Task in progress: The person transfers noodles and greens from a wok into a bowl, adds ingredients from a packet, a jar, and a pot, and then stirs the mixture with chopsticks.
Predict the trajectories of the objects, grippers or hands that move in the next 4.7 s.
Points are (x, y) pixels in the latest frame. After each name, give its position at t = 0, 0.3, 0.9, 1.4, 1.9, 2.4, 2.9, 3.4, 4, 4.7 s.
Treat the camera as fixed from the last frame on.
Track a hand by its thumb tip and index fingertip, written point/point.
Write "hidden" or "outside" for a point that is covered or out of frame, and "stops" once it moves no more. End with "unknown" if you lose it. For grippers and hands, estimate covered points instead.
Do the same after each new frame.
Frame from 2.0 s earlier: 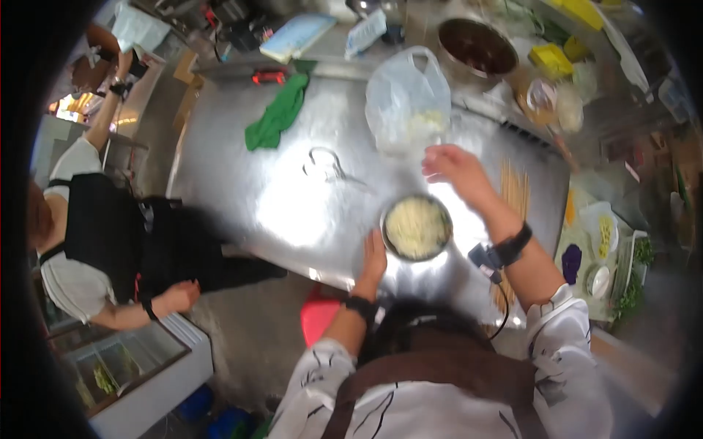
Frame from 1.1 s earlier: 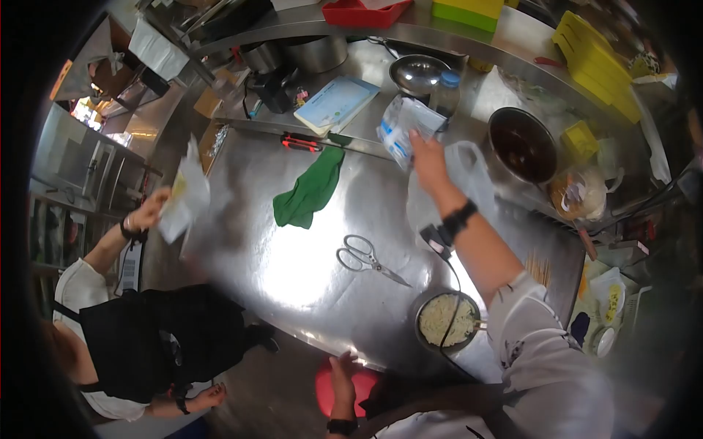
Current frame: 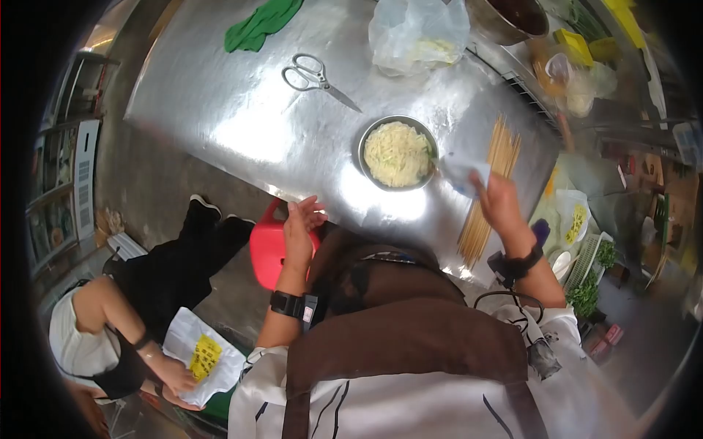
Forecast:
small white and blue packet: (464, 172) (458, 174) (454, 178) (450, 180) (471, 170) (488, 87) (478, 78) stops
right hand: (472, 178)/(476, 176) (468, 178)/(473, 179) (462, 181)/(466, 180) (456, 182)/(464, 186) (477, 170)/(476, 162) (503, 87)/(496, 84) (504, 92)/(503, 90) (516, 166)/(514, 177) (470, 199)/(468, 205) (464, 199)/(461, 202)

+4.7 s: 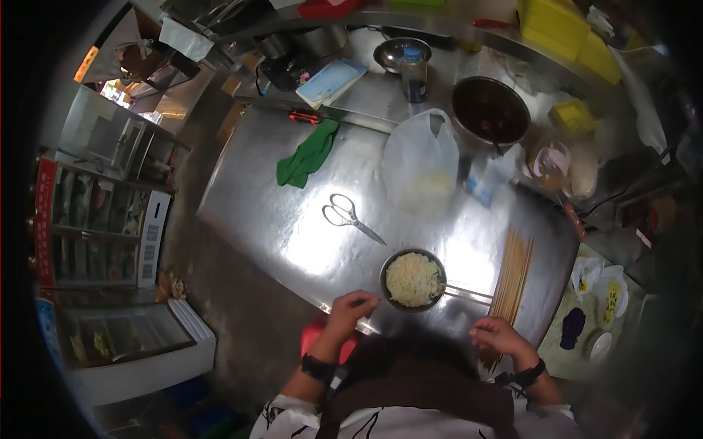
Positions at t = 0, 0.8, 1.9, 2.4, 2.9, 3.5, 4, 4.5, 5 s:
clear bag with green top and pink print: (607, 139) (607, 139) (607, 139) (607, 139) (600, 152) (613, 153) (618, 168) (629, 190) (560, 282)
left hand: (371, 302)/(373, 302) (332, 330)/(324, 319) (385, 199)/(388, 184) (419, 198)/(419, 196) (384, 260)/(385, 259) (393, 254)/(395, 251) (392, 265)/(396, 260) (412, 270)/(418, 263) (476, 315)/(495, 226)
right hand: (472, 332)/(470, 334) (457, 345)/(455, 345) (497, 289)/(497, 283) (610, 173)/(608, 169) (618, 140)/(626, 140) (629, 151)/(628, 149) (623, 183)/(621, 178) (628, 214)/(627, 207) (592, 244)/(581, 228)

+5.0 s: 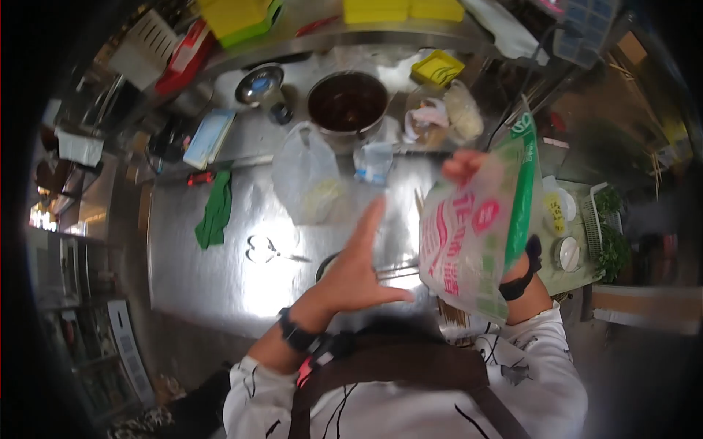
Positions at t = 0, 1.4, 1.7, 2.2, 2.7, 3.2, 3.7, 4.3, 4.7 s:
clear bag with green top and pink print: (478, 225) (391, 312) (386, 312) (391, 306) (391, 306) (416, 318) (451, 189) (450, 173) (450, 173)
left hand: (406, 297)/(380, 200) (339, 352)/(337, 333) (339, 352)/(336, 336) (336, 351)/(336, 338) (339, 352)/(339, 340) (333, 338)/(331, 328) (298, 283)/(295, 273) (281, 190)/(283, 185) (284, 150)/(266, 141)
right hand: (496, 170)/(476, 160) (423, 320)/(417, 315) (415, 322)/(410, 318) (420, 314)/(419, 312) (417, 314)/(416, 312) (419, 311)/(417, 303) (453, 205)/(458, 198) (465, 199)/(471, 196) (431, 194)/(431, 194)

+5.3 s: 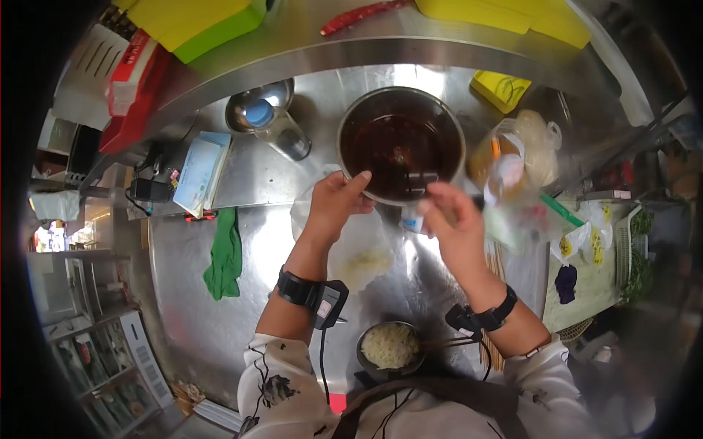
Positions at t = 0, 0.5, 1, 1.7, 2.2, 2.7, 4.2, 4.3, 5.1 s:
steel pot of chili oil: (401, 146) (402, 147) (396, 166) (406, 341) (398, 396) (386, 406) (376, 386) (373, 386) (337, 389)
long metal ladle: (423, 181) (435, 158) (467, 209) (475, 389) (464, 434) outside (444, 420) (437, 413) (429, 413)
left hand: (366, 172)/(366, 184) (362, 177)/(365, 180) (359, 212)/(366, 200) (363, 385)/(367, 377) (363, 429)/(365, 425) (358, 435)/(359, 433) (353, 418)/(354, 414) (352, 417)/(353, 412) (329, 415)/(331, 415)
right hand: (420, 208)/(430, 185) (455, 196)/(452, 180) (520, 240)/(506, 233) (507, 414)/(500, 412) outside outside outside/(464, 434) (470, 429)/(459, 424) (475, 427)/(461, 421)

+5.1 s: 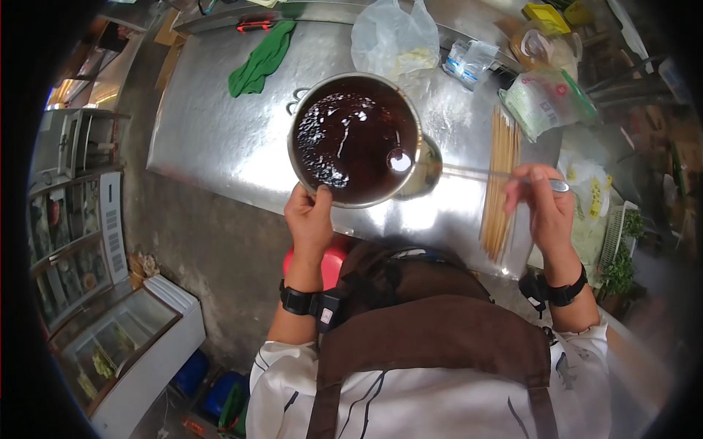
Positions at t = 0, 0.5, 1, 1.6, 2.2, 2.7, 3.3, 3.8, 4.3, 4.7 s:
steel pot of chili oil: (355, 140) (322, 153) (336, 153) (349, 151) (350, 145) (352, 141) (357, 141) (345, 152) (338, 154) (348, 153)
long metal ladle: (472, 171) (422, 194) (470, 176) (411, 192) (409, 184) (414, 186) (427, 174) (466, 175) (429, 194) (437, 184)
left hand: (324, 185)/(326, 188) (301, 198)/(302, 202) (311, 195)/(313, 199) (325, 191)/(326, 196) (327, 187)/(329, 189) (329, 183)/(330, 185) (334, 182)/(335, 186) (322, 191)/(324, 193) (315, 193)/(317, 198) (324, 191)/(326, 193)
right hand: (540, 171)/(518, 173) (467, 214)/(463, 205) (511, 208)/(500, 200) (430, 210)/(423, 205) (430, 208)/(424, 199) (436, 199)/(430, 193) (465, 168)/(449, 170) (503, 186)/(491, 183) (472, 209)/(469, 200) (476, 198)/(464, 194)

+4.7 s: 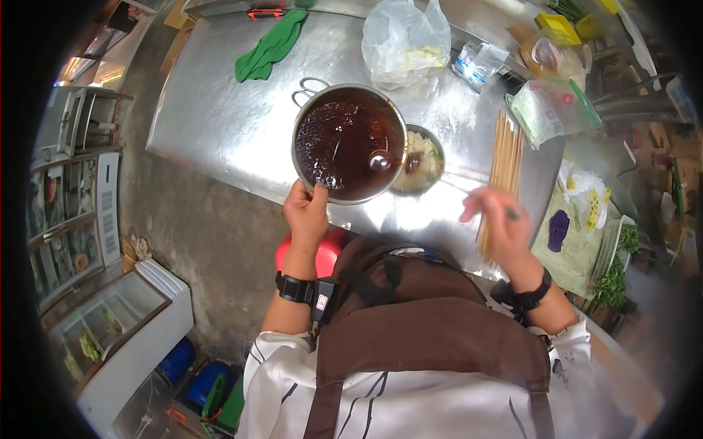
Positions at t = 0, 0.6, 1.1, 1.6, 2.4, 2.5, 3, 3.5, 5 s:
steel pot of chili oil: (349, 144) (362, 142) (340, 146) (342, 141) (439, 38) (457, 25) (476, 13) stops
long metal ladle: (442, 184) (416, 187) (469, 173) (469, 169) outside outside outside outside hidden
clear bottle with blue cap: hidden hidden hidden hidden outside outside outside outside (455, 198)
left hand: (321, 184)/(323, 186) (330, 180)/(332, 183) (312, 181)/(315, 181) (315, 174)/(316, 180) (416, 35)/(424, 32) (441, 15)/(449, 12) outside outside (443, 195)/(468, 168)
right hand: (487, 202)/(474, 196) (454, 188)/(441, 187) (516, 184)/(501, 181) (523, 180)/(506, 178) (520, 146)/(531, 125) (534, 152)/(544, 135) (543, 148)/(545, 146) (519, 142)/(518, 139) (455, 218)/(463, 170)

